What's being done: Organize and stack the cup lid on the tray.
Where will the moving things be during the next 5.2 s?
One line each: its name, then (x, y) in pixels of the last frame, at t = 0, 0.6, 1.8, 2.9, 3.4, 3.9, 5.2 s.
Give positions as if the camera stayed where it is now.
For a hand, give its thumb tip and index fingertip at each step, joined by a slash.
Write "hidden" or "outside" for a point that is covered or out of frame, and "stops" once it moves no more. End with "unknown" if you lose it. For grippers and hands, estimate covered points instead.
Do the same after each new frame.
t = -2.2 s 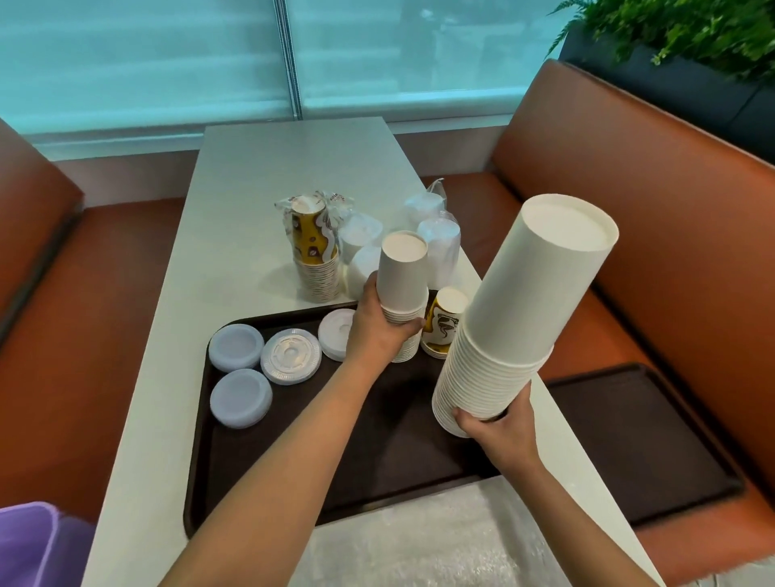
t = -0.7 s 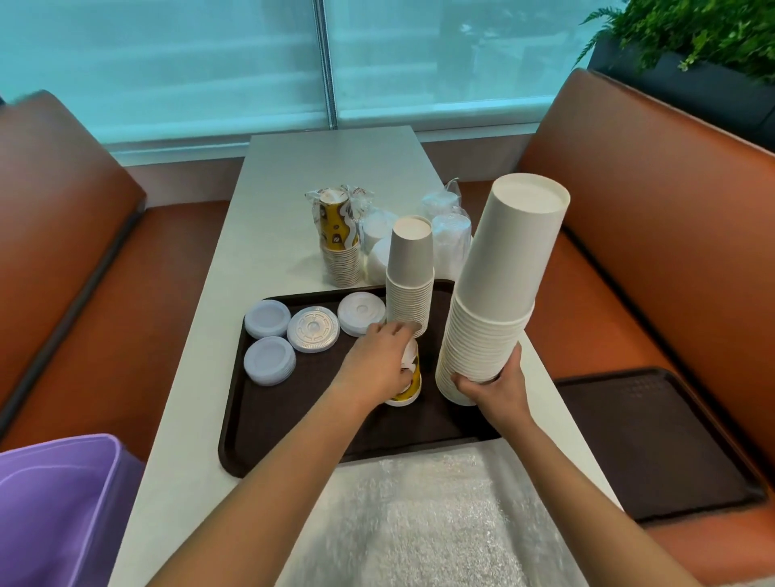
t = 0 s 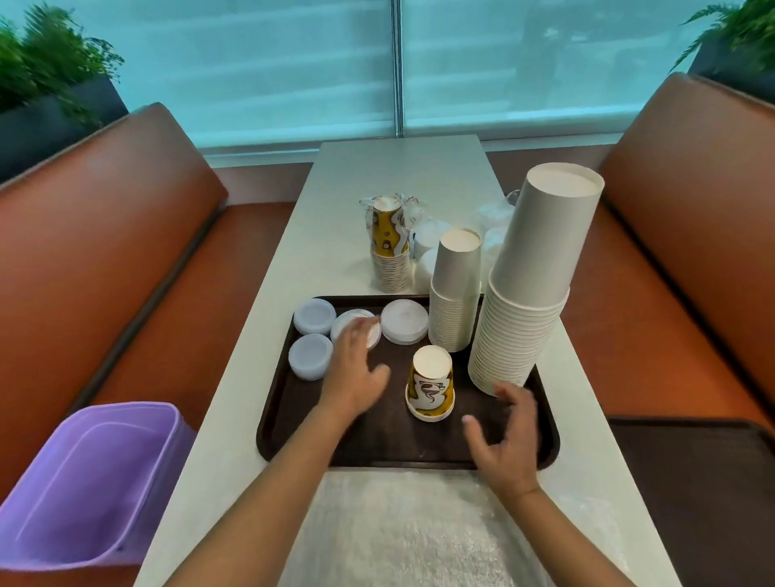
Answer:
short stack of yellow cups: (431, 384) (417, 381) (398, 358) hidden (398, 362) stops
tall stack of yellow cups: (390, 243) (390, 243) (386, 244) (357, 374) (334, 370) (341, 373) (326, 379)
clear plastic sleeve with red print: (392, 221) (392, 221) (388, 226) (348, 403) (329, 392) (337, 346) (318, 383)
left hand: (382, 362)/(372, 315) (328, 329)/(323, 315) (401, 260)/(372, 243) (321, 381)/(329, 414) (350, 387)/(327, 338) (340, 434)/(332, 383) (316, 427)/(315, 354)
right hand: (466, 411)/(495, 375) (403, 413)/(428, 365) (383, 388)/(406, 345) (315, 399)/(361, 336) (298, 386)/(345, 337) (311, 437)/(343, 379) (298, 421)/(336, 369)

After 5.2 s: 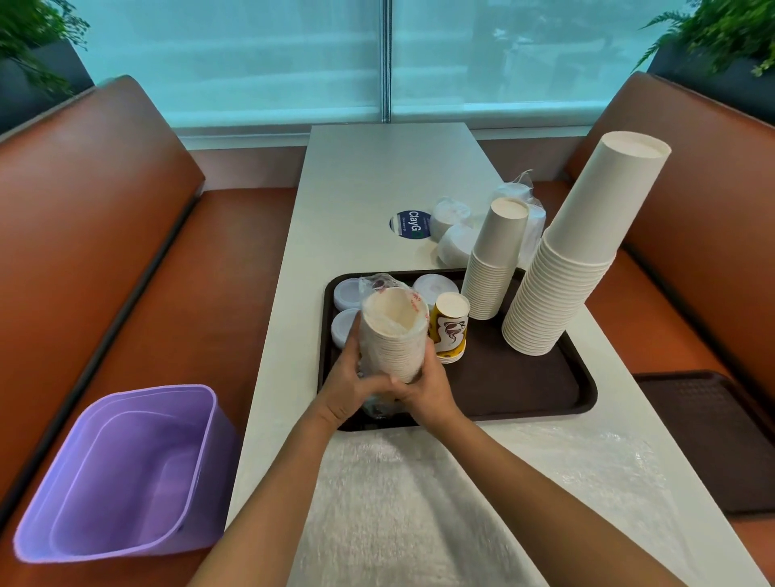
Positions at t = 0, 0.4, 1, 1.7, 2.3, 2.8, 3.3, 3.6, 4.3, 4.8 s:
tall stack of yellow cups: (394, 343) (397, 341) (393, 340) (398, 341) (388, 359) (435, 355) (511, 346) (530, 341) (527, 342) (537, 340)
clear plastic sleeve with red print: (391, 345) (392, 399) (379, 394) (386, 395) (379, 400) (424, 400) (492, 395) (509, 389) stops
few nested yellow cups: hidden hidden hidden hidden (400, 307) (410, 274) (405, 271) (418, 239) (465, 327) (458, 305)
left hand: (399, 383)/(377, 321) (409, 379)/(389, 332) (382, 314)/(361, 276) (424, 329)/(400, 271) (424, 311)/(411, 253) (417, 263)/(398, 220) (400, 268)/(413, 288) (432, 252)/(421, 260) (494, 289)/(463, 253) (554, 343)/(544, 284)
right hand: (375, 381)/(401, 332) (391, 376)/(418, 314) (364, 372)/(397, 319) (364, 352)/(398, 300) (357, 374)/(396, 307) (412, 388)/(438, 316) (493, 382)/(512, 316) (509, 376)/(529, 314) (505, 374)/(529, 314) (503, 363)/(530, 305)

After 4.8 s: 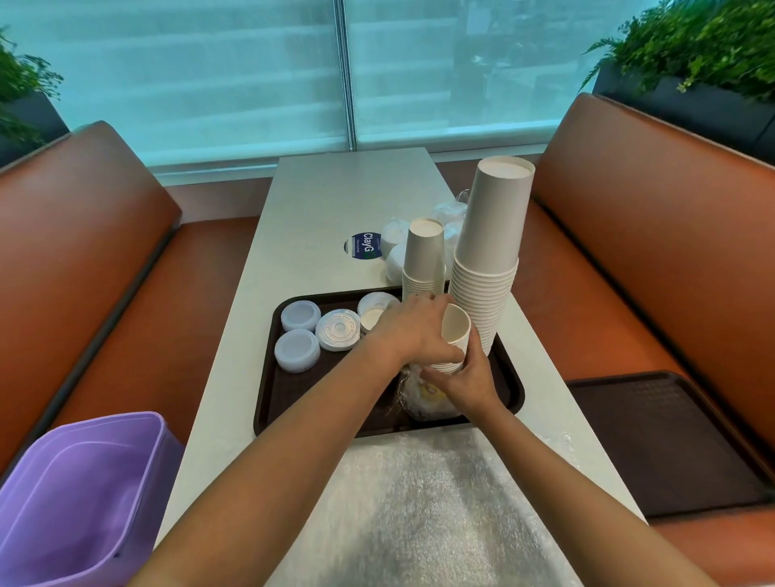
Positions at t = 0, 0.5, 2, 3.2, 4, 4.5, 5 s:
tall stack of yellow cups: (448, 349) (439, 364) (439, 353) (438, 361) (448, 363) (440, 376) (438, 376)
few nested yellow cups: hidden (448, 328) (382, 334) (377, 343) hidden hidden hidden
few nested yellow cups: hidden hidden hidden (375, 252) (372, 333) stops
left hand: (458, 350)/(453, 295) (464, 336)/(467, 275) (401, 319)/(389, 285) (390, 279)/(346, 261) (466, 343)/(465, 308) (469, 346)/(458, 300) (461, 357)/(457, 309)
right hand: (414, 372)/(447, 316) (417, 371)/(442, 320) (415, 374)/(441, 327) (415, 379)/(445, 328) (414, 383)/(439, 334) (419, 388)/(443, 337) (417, 374)/(440, 330)

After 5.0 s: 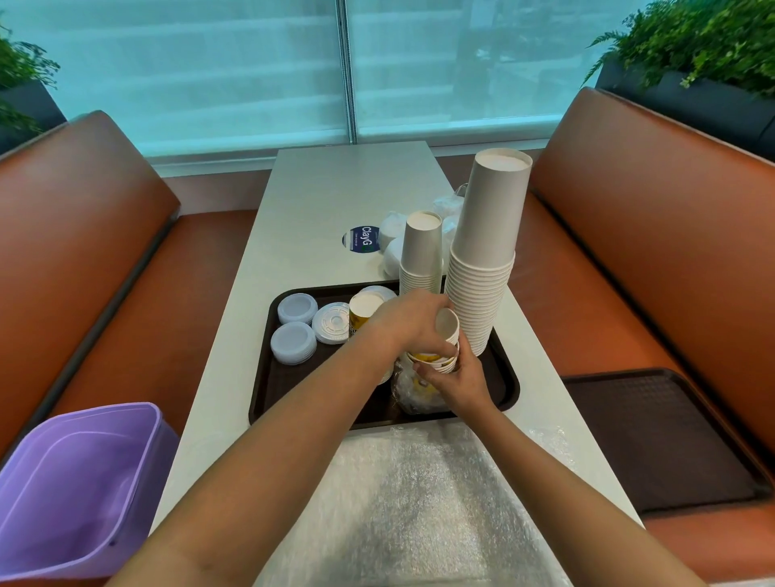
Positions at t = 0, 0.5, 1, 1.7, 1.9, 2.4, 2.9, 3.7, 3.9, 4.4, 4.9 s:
few nested yellow cups: (438, 339) (383, 240) (346, 260) (368, 322) (368, 322) (368, 322) (368, 322) hidden hidden hidden hidden
few nested yellow cups: hidden hidden hidden hidden hidden (442, 350) (441, 251) (369, 318) stops
few nested yellow cups: hidden hidden hidden hidden hidden hidden hidden hidden hidden (436, 357) (446, 305)
left hand: (457, 351)/(454, 303) (368, 225)/(346, 235) (367, 288)/(337, 264) (455, 341)/(452, 309) (457, 366)/(451, 324) (449, 368)/(446, 326) (426, 273)/(394, 228) (382, 327)/(342, 295) (449, 362)/(447, 331) (447, 379)/(437, 347) (450, 309)/(434, 256)
right hand: (412, 367)/(436, 324) (416, 370)/(439, 329) (415, 371)/(440, 328) (406, 378)/(430, 343) (412, 379)/(431, 339) (403, 382)/(427, 337) (404, 383)/(429, 342) (405, 389)/(428, 343) (416, 377)/(426, 344) (408, 390)/(427, 343) (407, 388)/(428, 345)

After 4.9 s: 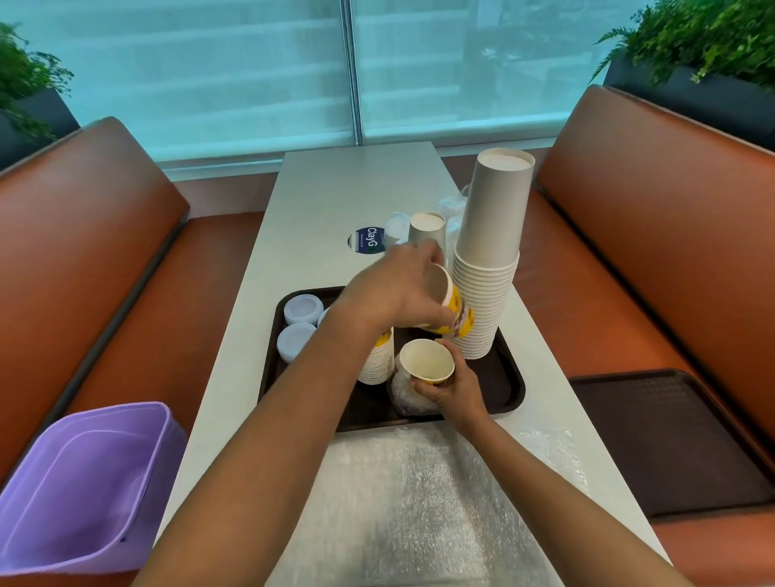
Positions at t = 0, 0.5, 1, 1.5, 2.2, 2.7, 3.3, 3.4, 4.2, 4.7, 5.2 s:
tall stack of yellow cups: (426, 368) (425, 366) (427, 367) (443, 372) (361, 252) (362, 299) stops
clear plastic sleeve with red print: (413, 397) (411, 395) (411, 396) (412, 391) (413, 385) (415, 378) (453, 327) (454, 331) (425, 452) (407, 488) (399, 520)
few nested yellow cups: (448, 305) (347, 221) (363, 306) (367, 313) (367, 313) hidden hidden hidden hidden hidden hidden
left hand: (452, 308)/(436, 256) (354, 246)/(321, 244) (377, 319)/(347, 287) (437, 391)/(442, 339) (384, 284)/(342, 254) (371, 318)/(330, 293) (402, 363)/(405, 365) (394, 365)/(398, 359) (236, 444)/(244, 432) (202, 482)/(209, 471) (225, 465)/(232, 475)
right hand: (411, 387)/(432, 345) (409, 386)/(431, 343) (410, 393)/(431, 350) (411, 399)/(428, 356) (415, 389)/(421, 371) (425, 366)/(425, 366) (511, 327)/(504, 320) (516, 334)/(513, 330) (616, 422)/(602, 427) (600, 440)/(584, 433) (580, 478)/(565, 484)

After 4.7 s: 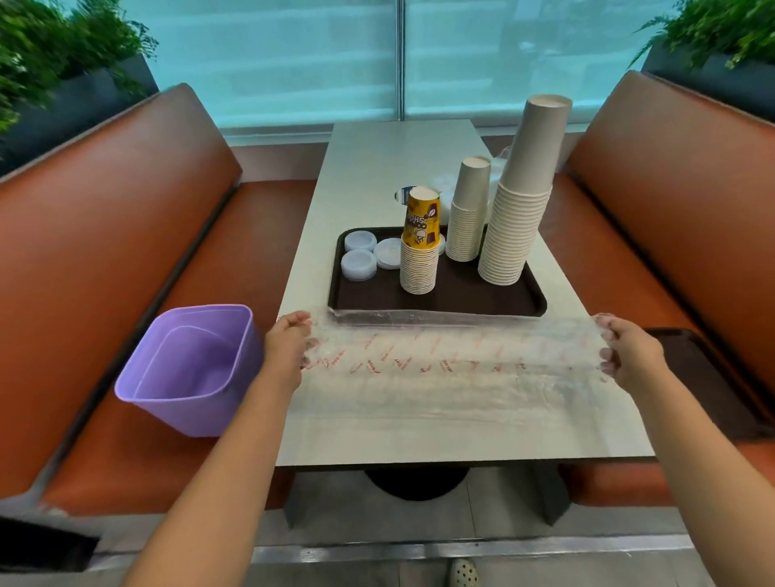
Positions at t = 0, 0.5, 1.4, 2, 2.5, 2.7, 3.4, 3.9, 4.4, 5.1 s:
clear plastic sleeve with red print: (454, 347) (446, 373) (433, 373) (430, 385) (422, 385) (425, 384) (418, 386) (422, 386) (426, 393) (426, 393)
left hand: (305, 328)/(313, 317) (320, 320)/(324, 330) (292, 331)/(286, 326) (404, 382)/(392, 347) (355, 372)/(321, 346) (371, 366)/(357, 338) (297, 380)/(281, 362) (335, 376)/(319, 352) (361, 296)/(351, 276) (379, 280)/(358, 253)
right hand: (606, 326)/(595, 321) (588, 353)/(576, 359) (589, 337)/(608, 335) (457, 391)/(445, 363) (527, 382)/(538, 357) (500, 367)/(501, 343) (543, 386)/(555, 368) (527, 385)/(532, 367) (489, 335)/(490, 321) (467, 309)/(464, 296)

